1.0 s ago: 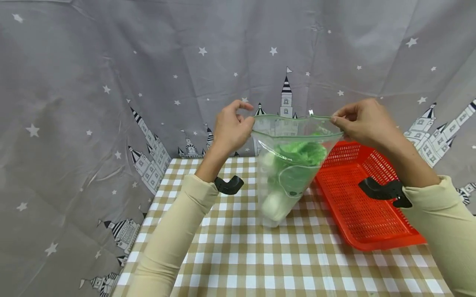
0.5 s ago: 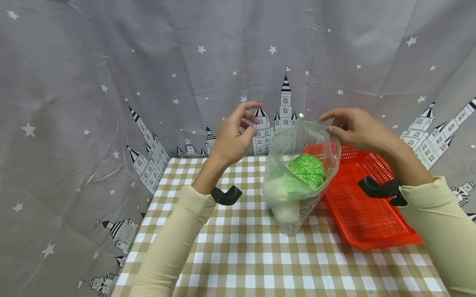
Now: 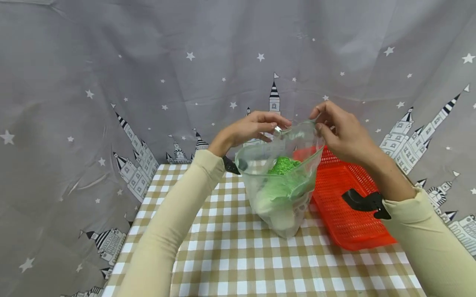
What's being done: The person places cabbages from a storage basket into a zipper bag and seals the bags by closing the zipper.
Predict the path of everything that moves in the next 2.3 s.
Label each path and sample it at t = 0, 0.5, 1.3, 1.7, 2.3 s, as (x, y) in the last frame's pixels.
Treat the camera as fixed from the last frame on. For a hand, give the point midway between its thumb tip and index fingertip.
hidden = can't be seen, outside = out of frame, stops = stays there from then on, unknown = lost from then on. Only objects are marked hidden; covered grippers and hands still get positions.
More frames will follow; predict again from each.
clear zipper bag with cabbages: (282, 179) (285, 179) (286, 197) stops
left hand: (273, 125) (257, 130) (233, 153) stops
right hand: (306, 124) (291, 160) (316, 176) (311, 169) (240, 156)

